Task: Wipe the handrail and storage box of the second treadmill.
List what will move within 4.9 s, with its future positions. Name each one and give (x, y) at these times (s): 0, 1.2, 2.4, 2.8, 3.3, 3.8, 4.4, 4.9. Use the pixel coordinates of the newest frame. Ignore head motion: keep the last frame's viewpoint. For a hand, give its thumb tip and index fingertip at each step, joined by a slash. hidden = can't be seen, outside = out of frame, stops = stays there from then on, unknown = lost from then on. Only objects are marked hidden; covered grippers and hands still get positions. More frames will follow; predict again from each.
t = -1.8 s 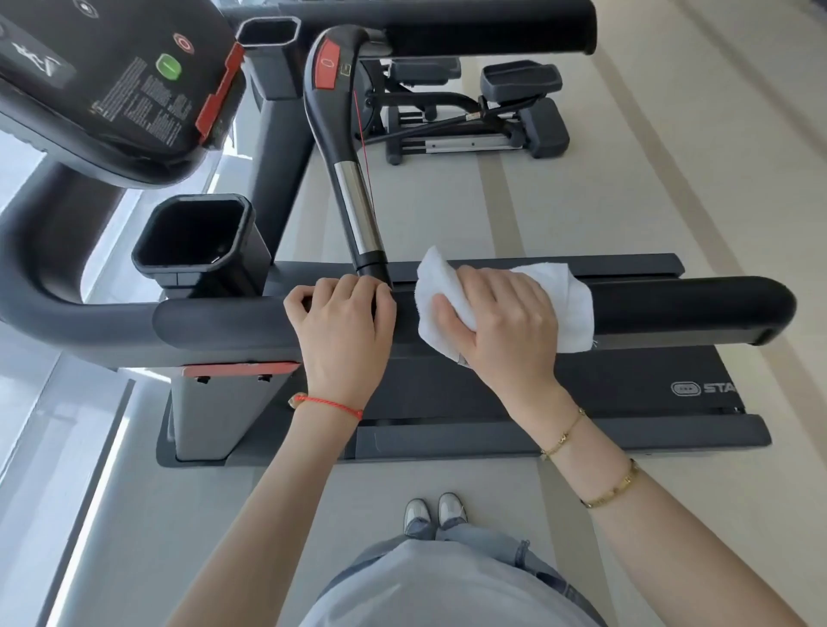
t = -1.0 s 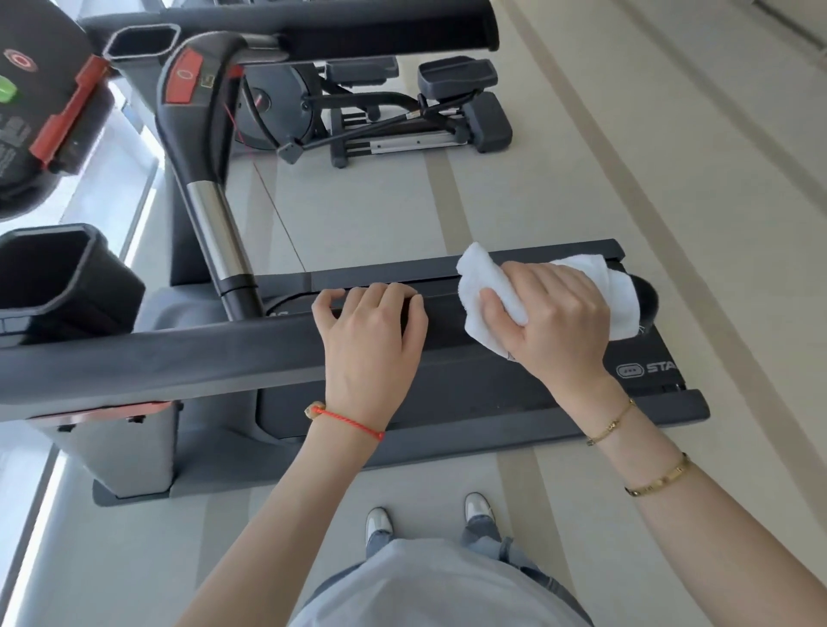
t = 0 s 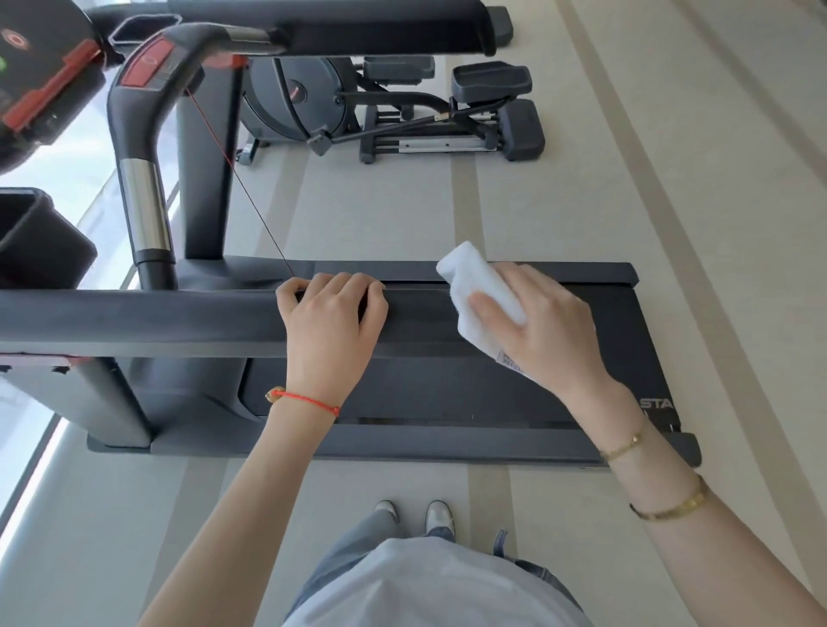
white cleaning cloth: (485, 300) (483, 310) (487, 295) (488, 313) (368, 303) (192, 300) (37, 296) (50, 190)
left hand: (359, 282)/(369, 301) (342, 290)/(356, 296) (343, 292)/(356, 296) (344, 292)/(357, 293) (257, 303)/(269, 291) (95, 304)/(107, 288) outside outside
right hand: (482, 291)/(488, 289) (427, 299)/(451, 284) (455, 270)/(465, 294) (451, 305)/(465, 289) (310, 299)/(348, 280) (121, 297)/(174, 275) outside/(32, 279) (8, 146)/(69, 174)

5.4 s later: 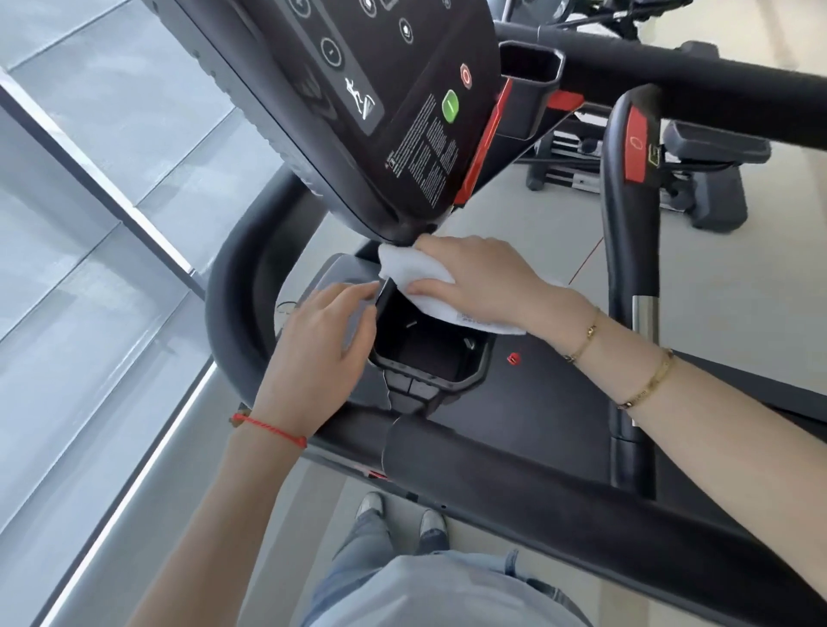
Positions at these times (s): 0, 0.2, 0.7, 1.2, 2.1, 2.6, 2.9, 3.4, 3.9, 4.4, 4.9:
white cleaning cloth: (439, 287) (453, 293) (475, 309) (492, 325) (486, 314) (450, 292) (461, 296) (463, 297) (489, 358) (500, 359) (423, 373)
left hand: (369, 310)/(378, 290) (371, 311)/(380, 285) (382, 302)/(395, 263) (380, 300)/(395, 262) (381, 299)/(395, 263) (384, 300)/(394, 266) (384, 299)/(395, 263) stops
right hand: (408, 282)/(426, 265) (426, 283)/(439, 269) (448, 286)/(472, 281) (468, 303)/(493, 293) (453, 293)/(476, 286) (427, 287)/(447, 280) (429, 289)/(453, 284) (431, 291)/(454, 287) (461, 332)/(494, 326) (478, 332)/(501, 314) (364, 382)/(389, 360)

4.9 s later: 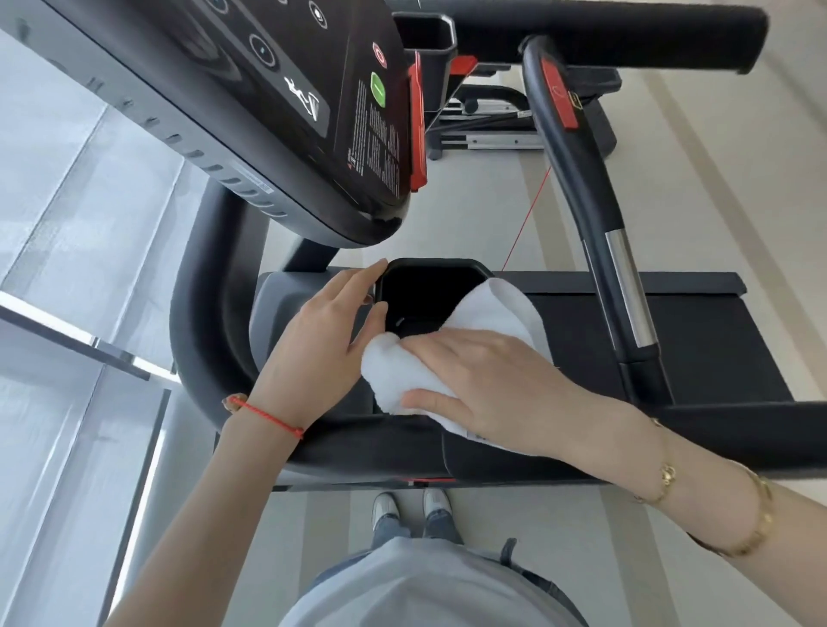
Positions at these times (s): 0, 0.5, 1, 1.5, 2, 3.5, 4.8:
white cleaning cloth: (452, 362) (450, 355) (489, 325) (488, 331) (472, 295) (435, 279) (476, 295)
right hand: (403, 391)/(410, 360) (398, 378)/(434, 364) (476, 361)/(476, 326) (477, 356)/(472, 317) (442, 290)/(450, 259) (411, 286)/(434, 276) (447, 276)/(456, 269)

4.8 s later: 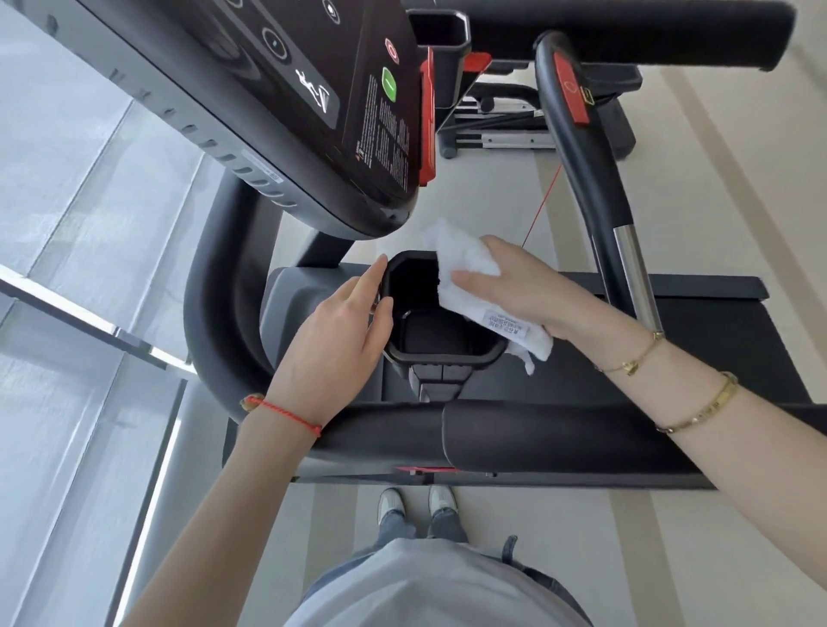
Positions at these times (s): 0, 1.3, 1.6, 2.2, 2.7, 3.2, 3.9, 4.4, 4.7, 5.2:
white cleaning cloth: (481, 290) (449, 350) (415, 343) (435, 353) (485, 330) (464, 294) (471, 278) (457, 269) (492, 300) (512, 304)
left hand: (390, 301)/(387, 250) (357, 303)/(377, 265) (333, 319)/(353, 277) (403, 376)/(389, 278) (397, 310)/(383, 244) (395, 308)/(377, 249) (394, 308)/(380, 254) stops
right hand: (453, 271)/(462, 264) (403, 349)/(427, 353) (364, 299)/(393, 310) (401, 366)/(409, 344) (482, 347)/(472, 276) (457, 296)/(453, 229) (449, 272)/(461, 244) (440, 270)/(450, 245) (473, 314)/(484, 266) (497, 310)/(490, 263)

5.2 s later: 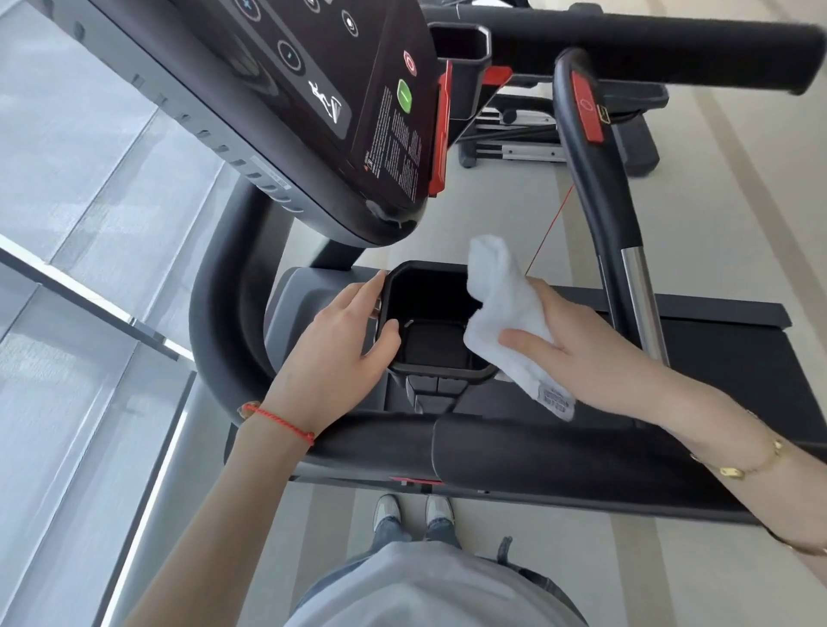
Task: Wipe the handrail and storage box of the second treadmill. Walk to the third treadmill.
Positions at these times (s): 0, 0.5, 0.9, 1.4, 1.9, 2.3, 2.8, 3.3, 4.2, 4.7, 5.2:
white cleaning cloth: (510, 321) (422, 277) (484, 285) (437, 351) (484, 375) (511, 367) (533, 509) outside outside outside hidden
left hand: (394, 320)/(385, 267) (395, 319)/(394, 281) (390, 319)/(381, 267) (377, 326)/(380, 275) (387, 323)/(384, 279) (388, 356)/(391, 306) (359, 453)/(385, 389) outside/(473, 583) outside outside unknown
right hand: (495, 326)/(492, 278) (423, 287)/(423, 253) (472, 293)/(473, 271) (410, 383)/(417, 365) (514, 408)/(465, 364) (534, 400)/(518, 338) (521, 543)/(549, 469) outside outside outside unknown

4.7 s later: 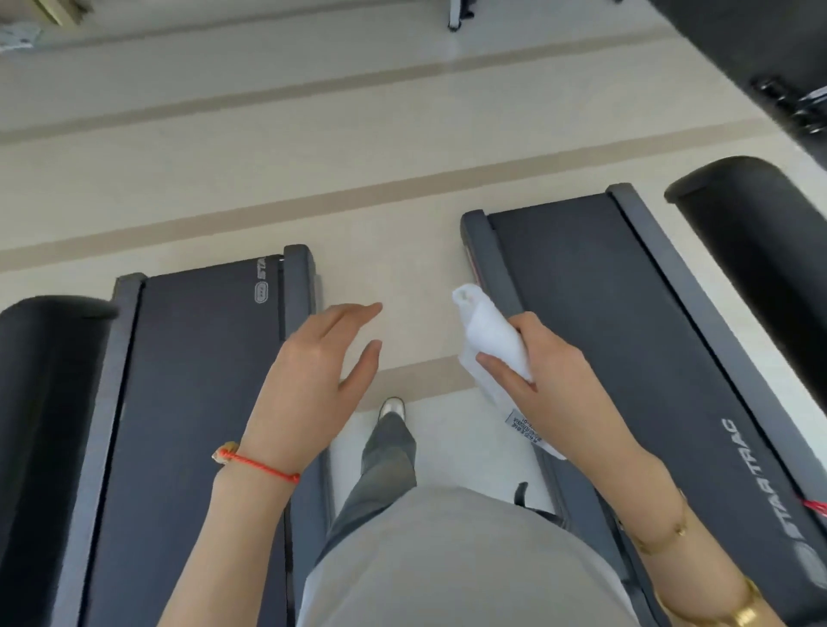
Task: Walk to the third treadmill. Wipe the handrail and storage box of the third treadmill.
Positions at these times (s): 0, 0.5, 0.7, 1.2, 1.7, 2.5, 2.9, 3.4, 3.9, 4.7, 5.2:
white cleaning cloth: (498, 358) (565, 214) (601, 195) outside outside (811, 238) (816, 248) (814, 249) (808, 244) outside outside
left hand: (371, 347)/(377, 309) (499, 164)/(522, 145) (553, 147)/(581, 132) (723, 132)/(767, 121) (771, 175)/(809, 165) (769, 175)/(787, 183) (770, 175)/(784, 184) (760, 168)/(779, 174) (757, 169)/(781, 173) stops
right hand: (484, 353)/(503, 351) (559, 200)/(575, 233) (598, 177)/(610, 216) outside (825, 230)/outside outside (826, 191)/(817, 243) (826, 195)/(816, 245) (821, 192)/(814, 234) outside outside

